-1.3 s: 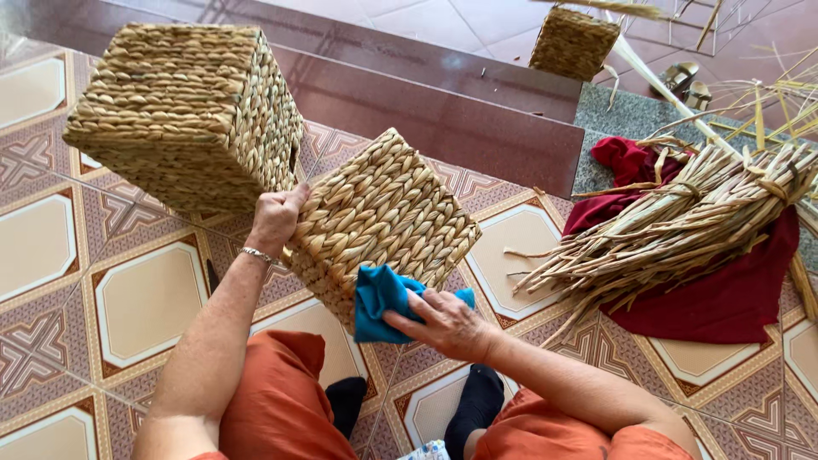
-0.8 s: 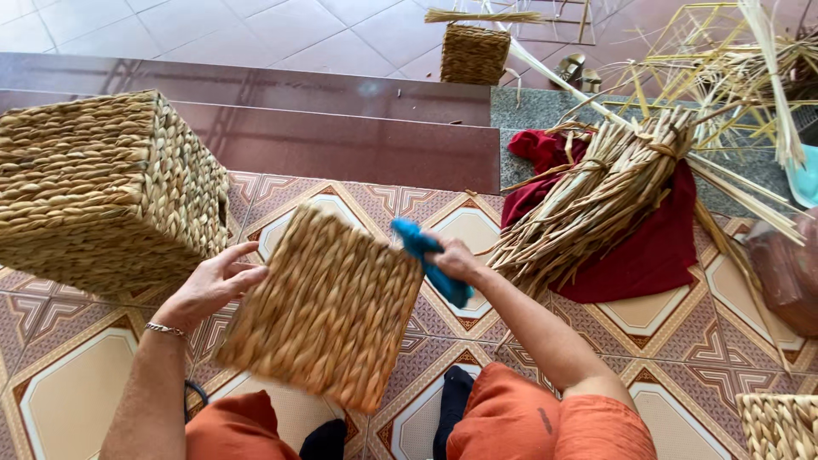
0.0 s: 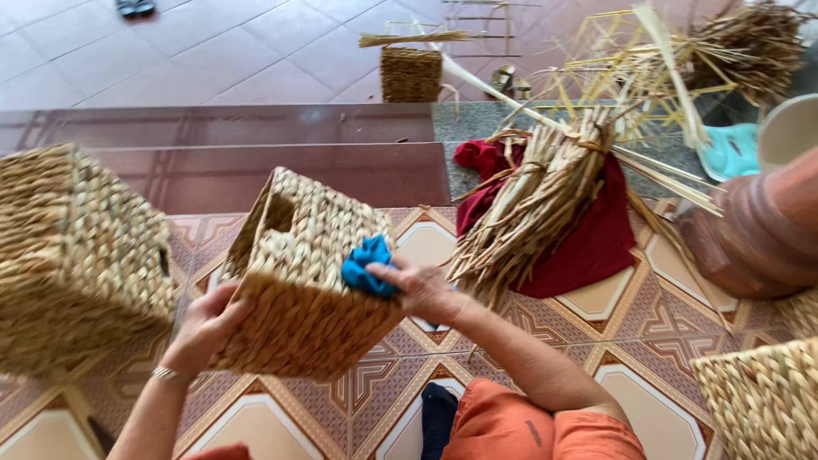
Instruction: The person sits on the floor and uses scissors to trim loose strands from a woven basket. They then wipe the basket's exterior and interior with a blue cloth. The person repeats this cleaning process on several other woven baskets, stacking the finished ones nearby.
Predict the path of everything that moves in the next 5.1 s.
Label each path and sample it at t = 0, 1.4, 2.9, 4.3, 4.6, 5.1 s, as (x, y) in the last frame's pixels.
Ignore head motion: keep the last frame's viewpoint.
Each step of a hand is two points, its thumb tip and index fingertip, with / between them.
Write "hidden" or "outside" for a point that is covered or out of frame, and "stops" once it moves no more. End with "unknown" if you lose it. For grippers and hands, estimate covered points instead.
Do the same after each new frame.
small woven basket: (307, 275) (278, 302) (329, 278) (364, 279) (366, 276) (362, 271)
blue cloth: (369, 267) (315, 268) (429, 242) (415, 335) (420, 290) (371, 355)
left hand: (244, 300)/(249, 294) (202, 296)/(211, 305) (323, 357)/(320, 352) (355, 304)/(351, 276) (350, 298)/(347, 271) (347, 301)/(342, 271)
right hand: (380, 293)/(367, 261) (334, 290)/(311, 278) (430, 251)/(428, 222) (380, 347)/(373, 341) (377, 283)/(373, 268) (340, 313)/(331, 295)

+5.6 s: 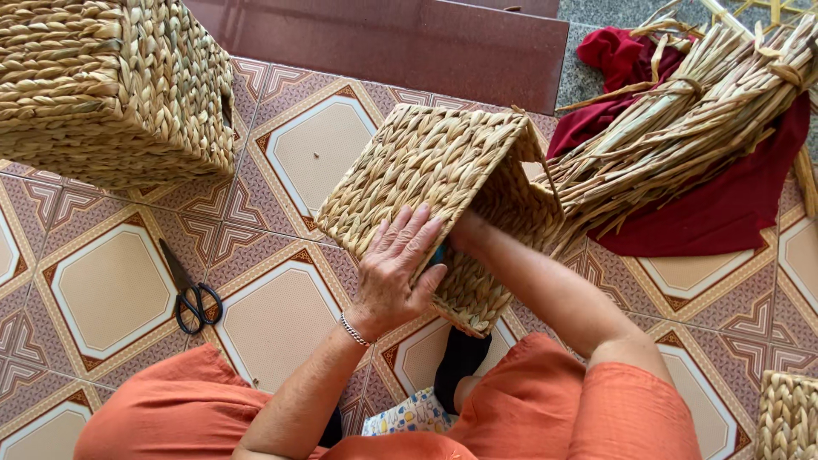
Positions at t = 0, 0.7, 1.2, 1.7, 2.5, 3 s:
small woven basket: (444, 211) (444, 203) (433, 199) (433, 185) (439, 187) (429, 173)
blue cloth: (438, 254) (497, 160) (508, 198) (430, 257) (427, 218) (430, 290)
left hand: (442, 264)/(438, 218) (404, 225)/(404, 186) (392, 218)/(391, 181) (367, 192)/(366, 166) (350, 176)/(378, 157) (354, 170)/(345, 152)
right hand: (412, 212)/(400, 193) (442, 181)/(432, 156) (476, 213)/(475, 201) (413, 243)/(409, 225) (422, 235)/(419, 191) (474, 309)/(421, 301)

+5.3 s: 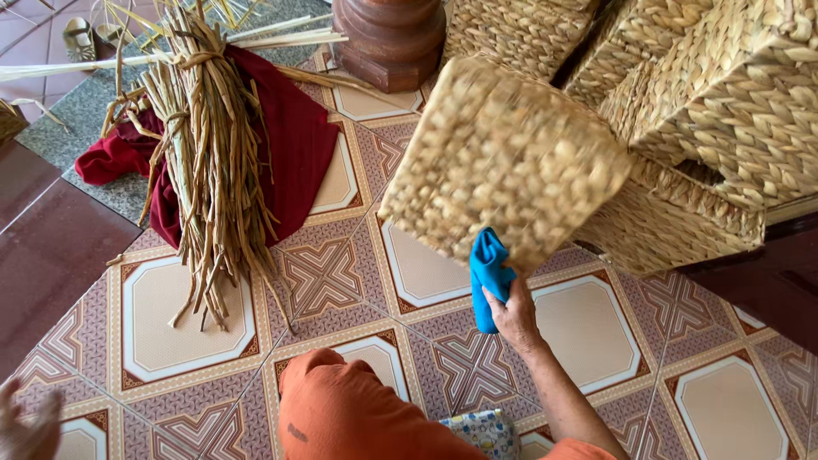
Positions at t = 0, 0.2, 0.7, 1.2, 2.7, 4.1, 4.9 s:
medium woven basket: (505, 166) (484, 204) (476, 195) (419, 202) (168, 352) (177, 346) (154, 358)
blue cloth: (488, 277) (464, 324) (628, 205) (510, 192) outside outside (103, 437)
left hand: (76, 386)/(37, 370) (153, 348)/(123, 324) (226, 324)/(217, 303) (245, 293)/(241, 275) outside outside outside
right hand: (481, 285)/(496, 265) (469, 334)/(473, 309) (625, 206)/(613, 198) (501, 202)/(527, 162) (126, 420)/outside outside (152, 396)/(110, 425)

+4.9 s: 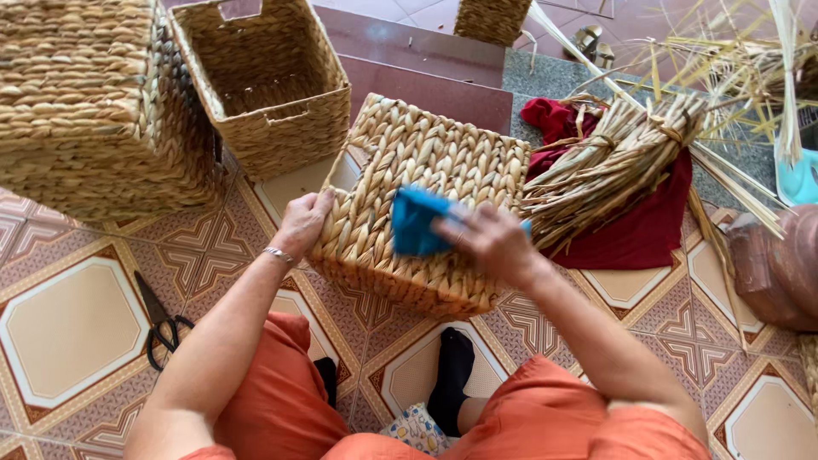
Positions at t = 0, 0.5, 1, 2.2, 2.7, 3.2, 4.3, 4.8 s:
medium woven basket: (422, 204) (422, 201) (417, 209) (444, 210) (436, 216) (440, 233) (409, 232) (400, 229)
blue cloth: (424, 221) (427, 254) (536, 173) (451, 159) (517, 155) (386, 203) (390, 216) (502, 171)
left hand: (332, 192)/(337, 209) (329, 189)/(335, 206) (346, 178)/(337, 190) (338, 180)/(371, 189) (376, 209)/(381, 205) (354, 199)/(363, 196) (316, 190)/(321, 190) (319, 187)/(316, 206)
right hand: (456, 234)/(440, 222) (466, 265)/(445, 250) (535, 184)/(554, 165) (479, 197)/(473, 157) (533, 187)/(521, 156) (425, 223)/(412, 210) (435, 243)/(408, 234) (506, 199)/(505, 172)

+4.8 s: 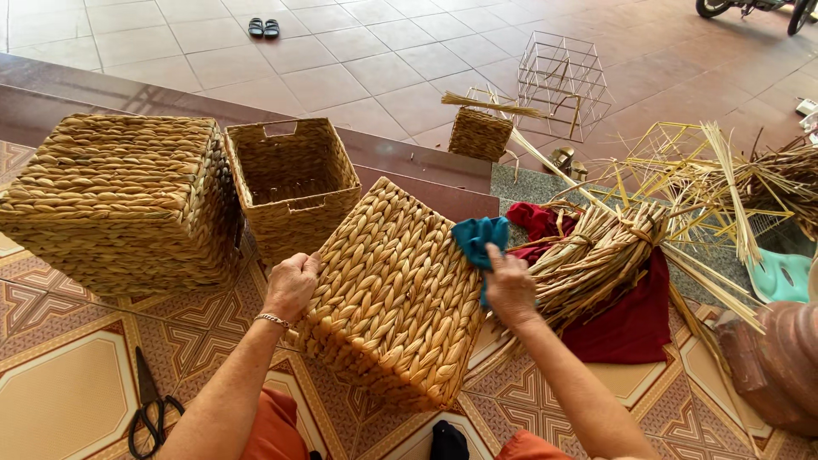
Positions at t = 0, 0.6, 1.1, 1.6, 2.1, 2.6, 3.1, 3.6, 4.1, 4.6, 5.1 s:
medium woven basket: (390, 294) (424, 310) (408, 301) (388, 292) (430, 308) (427, 317) (400, 294) (403, 295) (427, 307) (436, 311) (397, 334)
blue cloth: (481, 243) (452, 192) (433, 200) (370, 330) (388, 272) (483, 223) (446, 238) (410, 260) (504, 229) (426, 239) (470, 254)
left hand: (318, 254)/(314, 272) (340, 265)/(338, 294) (339, 260)/(336, 276) (303, 263)/(296, 271) (355, 245)/(350, 262) (352, 250)/(345, 268) (327, 245)/(325, 254) (328, 242)/(323, 252) (357, 249)/(352, 255) (363, 246)/(361, 258) (334, 249)/(321, 260)
right hand: (486, 267)/(484, 243) (454, 216)/(457, 191) (453, 228)/(445, 207) (404, 333)/(388, 329) (422, 301)/(406, 286) (482, 255)/(482, 232) (456, 271)/(451, 253) (427, 290)/(413, 267) (493, 241)/(505, 216) (455, 259)/(439, 241) (473, 276)/(469, 241)

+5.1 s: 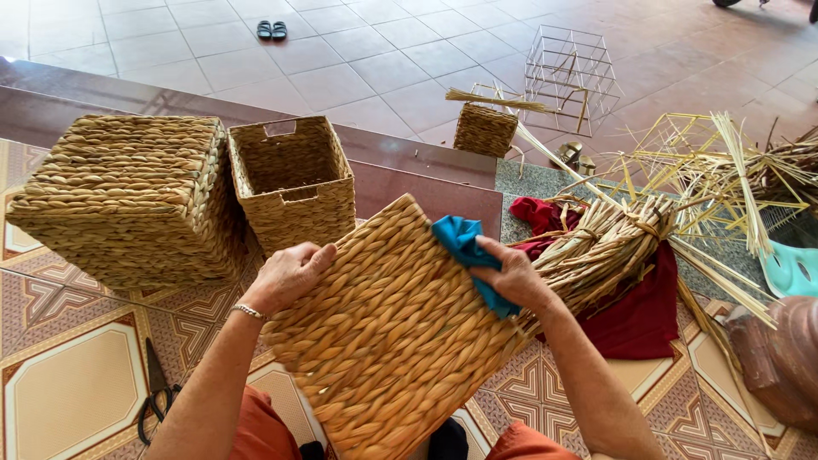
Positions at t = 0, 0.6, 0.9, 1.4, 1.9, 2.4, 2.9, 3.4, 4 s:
medium woven basket: (396, 332) (380, 356) (431, 321) (416, 289) (418, 283) (420, 290) (412, 302) (390, 278) (393, 272)
blue cloth: (469, 252) (455, 282) (468, 244) (474, 261) (398, 255) (327, 316) (414, 196) (458, 221) (453, 260)
left hand: (333, 248)/(321, 259) (367, 264)/(352, 275) (370, 260)/(361, 272) (350, 259)/(360, 265) (335, 255)/(336, 273) (311, 243)/(341, 259) (314, 242)/(341, 262) (319, 248)/(319, 265) (307, 245)/(302, 269)
right hand: (472, 274)/(469, 239) (460, 299)/(456, 262) (484, 279)/(480, 236) (494, 280)/(485, 256) (435, 265)/(419, 254) (377, 301)/(354, 288) (427, 222)/(418, 198) (474, 240)/(463, 221) (477, 286)/(462, 267)

